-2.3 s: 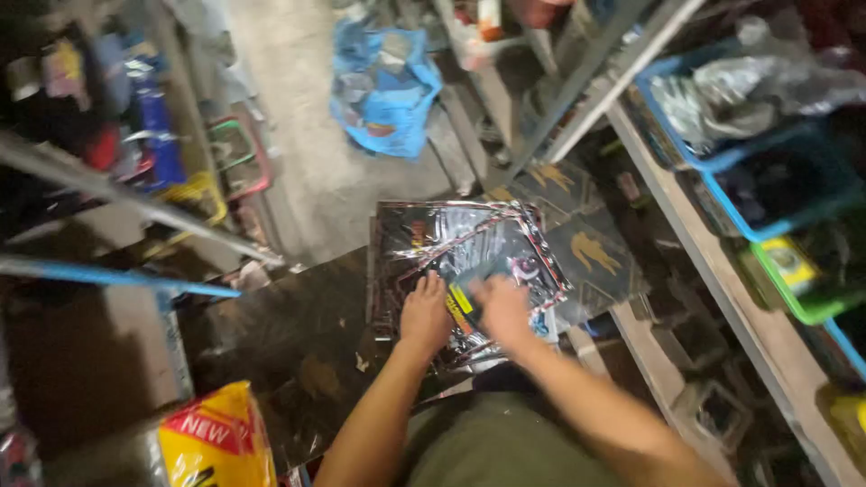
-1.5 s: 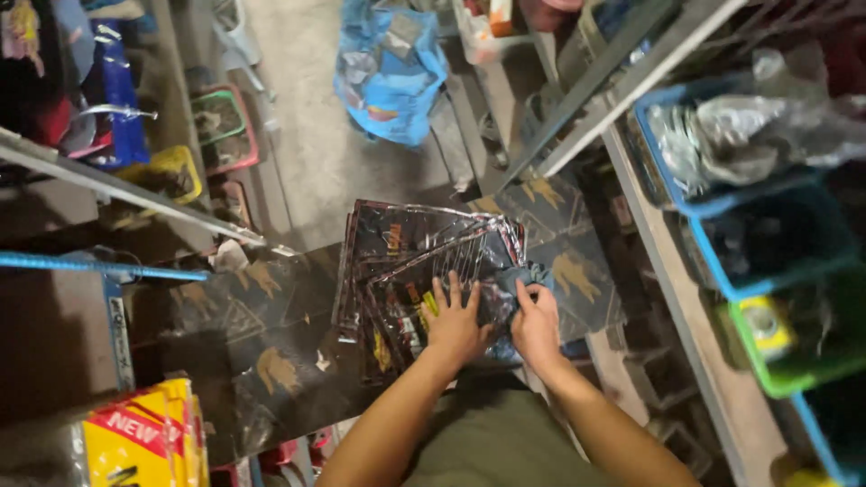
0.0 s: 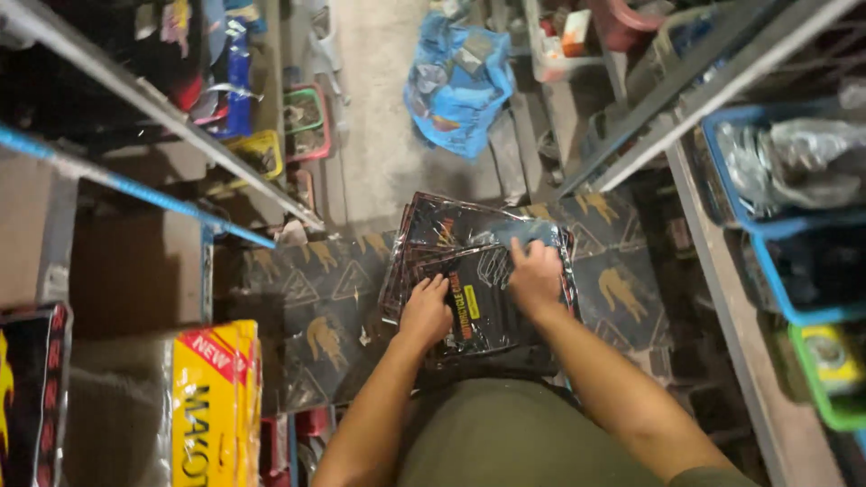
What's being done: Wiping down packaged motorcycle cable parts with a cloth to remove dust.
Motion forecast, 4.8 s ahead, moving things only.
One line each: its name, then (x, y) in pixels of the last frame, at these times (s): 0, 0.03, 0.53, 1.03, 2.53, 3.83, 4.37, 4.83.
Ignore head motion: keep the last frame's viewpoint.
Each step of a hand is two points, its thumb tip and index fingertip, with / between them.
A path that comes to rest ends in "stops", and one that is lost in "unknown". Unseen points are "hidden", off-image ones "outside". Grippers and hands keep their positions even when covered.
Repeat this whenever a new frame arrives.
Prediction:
blue-grey cloth: (533, 237) (522, 240) (442, 339) (572, 301) (469, 257) (485, 300) (569, 274) (548, 219)
black plastic motorcycle cable package: (487, 298) (488, 297) (500, 300) (500, 290) (498, 301) (491, 290) (496, 287) (506, 289)
left hand: (443, 308)/(446, 280) (444, 306)/(446, 279) (468, 295)/(451, 286) (485, 304)/(457, 278) (487, 372)/(464, 331) (452, 295)/(425, 281) (534, 331)/(522, 279) (545, 334)/(528, 283)
right hand: (521, 266)/(511, 243) (516, 272)/(507, 248) (440, 351)/(431, 349) (558, 325)/(550, 302) (481, 277)/(466, 258) (501, 324)/(486, 309) (568, 306)/(564, 283) (550, 249)/(540, 225)

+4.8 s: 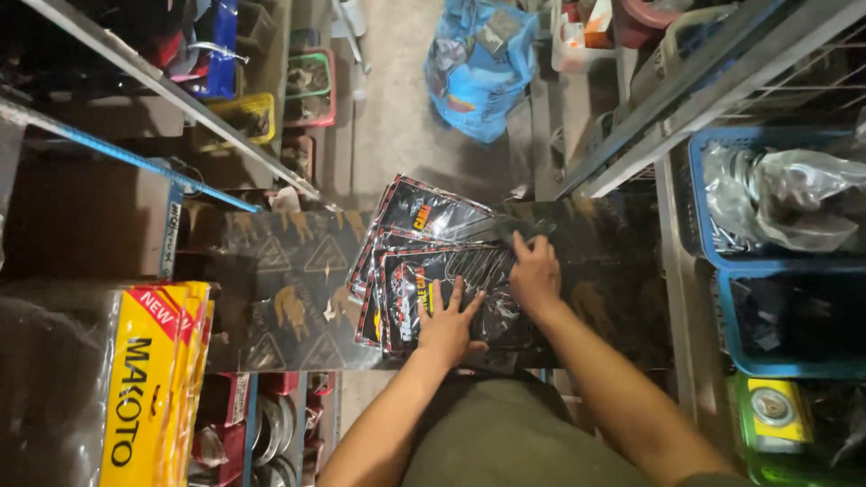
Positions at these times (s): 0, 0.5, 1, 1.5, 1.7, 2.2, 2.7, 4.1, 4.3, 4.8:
blue-grey cloth: (524, 233) (490, 241) (477, 253) (465, 265) (403, 309) (530, 282) (529, 225) (421, 299) (509, 288) (466, 308)
black plastic motorcycle cable package: (457, 298) (445, 294) (439, 292) (445, 287) (451, 284) (439, 275) (463, 290) (446, 284) (449, 287) (460, 282)
left hand: (485, 351)/(482, 295) (450, 337)/(441, 299) (370, 282)/(376, 263) (400, 291)/(407, 258) (396, 289)/(409, 255) (461, 314)/(462, 266) (492, 339)/(492, 286) (414, 283)/(401, 256) (416, 289)/(404, 255) (440, 302)/(429, 258)
right hand: (520, 264)/(515, 237) (489, 278)/(482, 246) (379, 319)/(371, 312) (463, 296)/(468, 270) (390, 336)/(387, 324) (516, 318)/(515, 292) (521, 255)/(515, 228) (422, 324)/(419, 321) (502, 324)/(499, 291) (461, 347)/(455, 317)

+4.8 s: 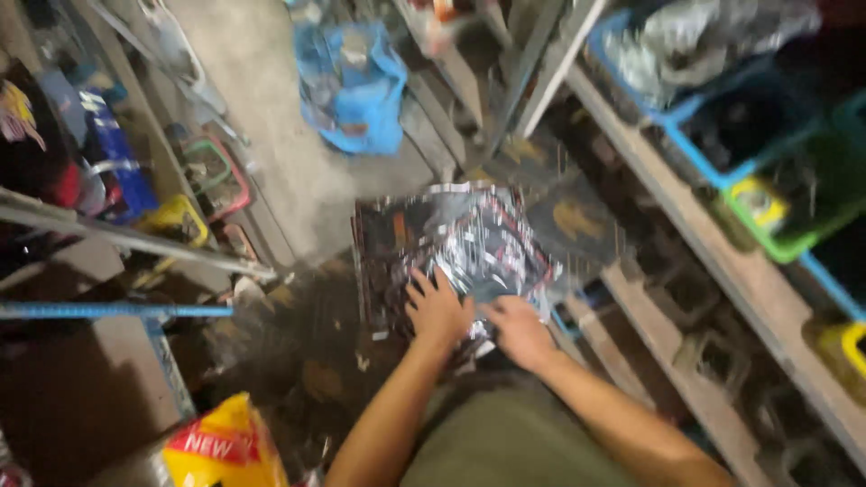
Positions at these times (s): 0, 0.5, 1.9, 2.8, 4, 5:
blue-grey cloth: (487, 296) (508, 225) (429, 257) (422, 292) (360, 279) (492, 204)
black plastic motorcycle cable package: (474, 275) (460, 277) (459, 294) (456, 288) (445, 295) (451, 276)
left hand: (469, 301)/(434, 272) (508, 305)/(473, 260) (384, 309)/(386, 310) (389, 293)/(378, 279) (487, 327)/(482, 303) (434, 305)/(428, 277)
right hand: (504, 330)/(483, 309) (521, 250)/(508, 231) (450, 286)/(428, 269) (437, 317)/(427, 314) (389, 293)/(367, 284) (502, 231)/(482, 216)

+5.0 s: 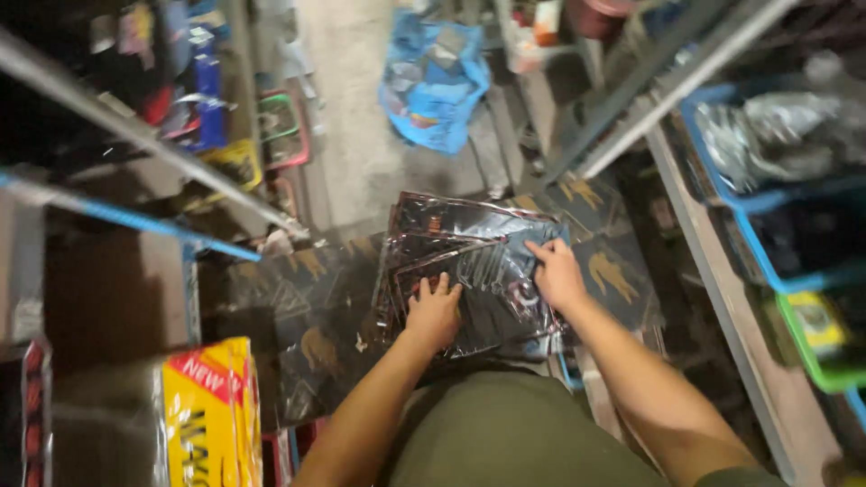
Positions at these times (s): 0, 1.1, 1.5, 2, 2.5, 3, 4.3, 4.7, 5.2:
blue-grey cloth: (539, 238) (545, 300) (556, 250) (517, 285) (478, 248) (434, 292) (479, 319) (527, 250) (532, 244)
black plastic motorcycle cable package: (479, 296) (473, 297) (497, 297) (490, 301) (480, 307) (469, 308) (474, 287) (482, 291) (487, 288)
left hand: (454, 319)/(456, 290) (505, 325)/(490, 278) (543, 337)/(527, 280) (520, 337)/(492, 281) (456, 334)/(428, 309) (416, 320)/(418, 283) (460, 284)/(451, 262) (510, 301)/(481, 271) (513, 303)/(483, 271)
right hand: (542, 267)/(526, 247) (541, 334)/(533, 305) (549, 275)/(541, 251) (513, 330)/(506, 308) (490, 275)/(473, 252) (442, 324)/(433, 322) (473, 359)/(475, 353) (526, 270)/(516, 261) (532, 273)/(524, 248)

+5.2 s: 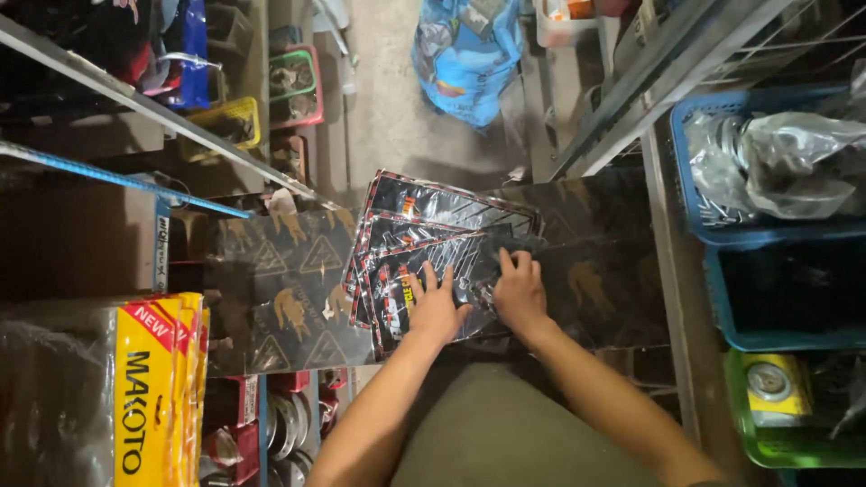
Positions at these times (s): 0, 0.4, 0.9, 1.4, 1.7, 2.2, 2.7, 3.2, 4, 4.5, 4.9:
blue-grey cloth: (511, 249) (481, 242) (392, 275) (431, 274) (419, 299) (431, 280) (473, 228) (458, 277) (381, 296) (492, 264) (521, 259)
black plastic motorcycle cable package: (447, 289) (445, 291) (419, 299) (434, 294) (436, 289) (437, 286) (441, 284) (453, 287) (434, 251) (428, 262) (436, 246)
left hand: (469, 310)/(448, 270) (443, 302)/(436, 276) (368, 286)/(369, 266) (410, 275)/(401, 262) (413, 281)/(402, 260) (416, 274)/(402, 261) (418, 263)/(407, 258) (430, 269)/(413, 240) (386, 260)/(392, 230) (387, 263)/(392, 234) (462, 304)/(468, 255)
right hand: (506, 280)/(501, 252) (477, 273)/(471, 243) (394, 305)/(393, 303) (422, 299)/(419, 290) (417, 333)/(411, 332) (427, 311)/(422, 306) (476, 254)/(463, 249) (466, 314)/(450, 304) (382, 323)/(376, 314) (478, 297)/(480, 268) (511, 290)/(516, 262)

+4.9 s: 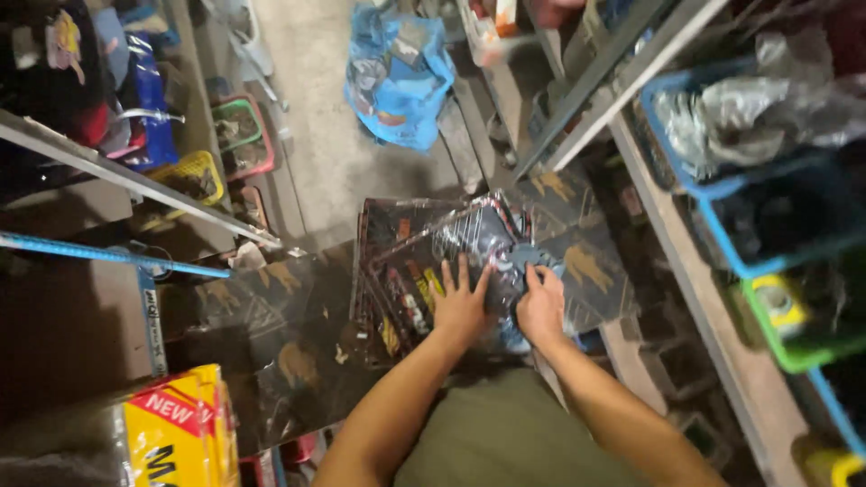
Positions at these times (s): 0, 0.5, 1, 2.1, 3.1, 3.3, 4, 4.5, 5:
blue-grey cloth: (532, 261) (496, 200) (394, 331) (468, 224) (530, 251) (524, 219) (389, 299) (476, 210) (410, 319)
black plastic motorcycle cable package: (453, 268) (463, 277) (447, 282) (437, 280) (455, 258) (457, 262) (452, 262) (442, 275) (441, 274)
left hand: (495, 317)/(487, 268) (501, 322)/(495, 274) (496, 374)/(487, 358) (399, 303)/(396, 274) (501, 305)/(499, 268) (503, 306)/(502, 271) (493, 355)/(495, 340) (412, 281)/(396, 259) (403, 277)/(390, 265)
right hand: (530, 293)/(527, 265) (500, 228)/(485, 205) (427, 359)/(421, 355) (474, 266)/(459, 238) (537, 281)/(528, 254) (524, 248)/(514, 224) (415, 317)/(396, 312) (469, 244)/(458, 222) (415, 352)/(413, 341)

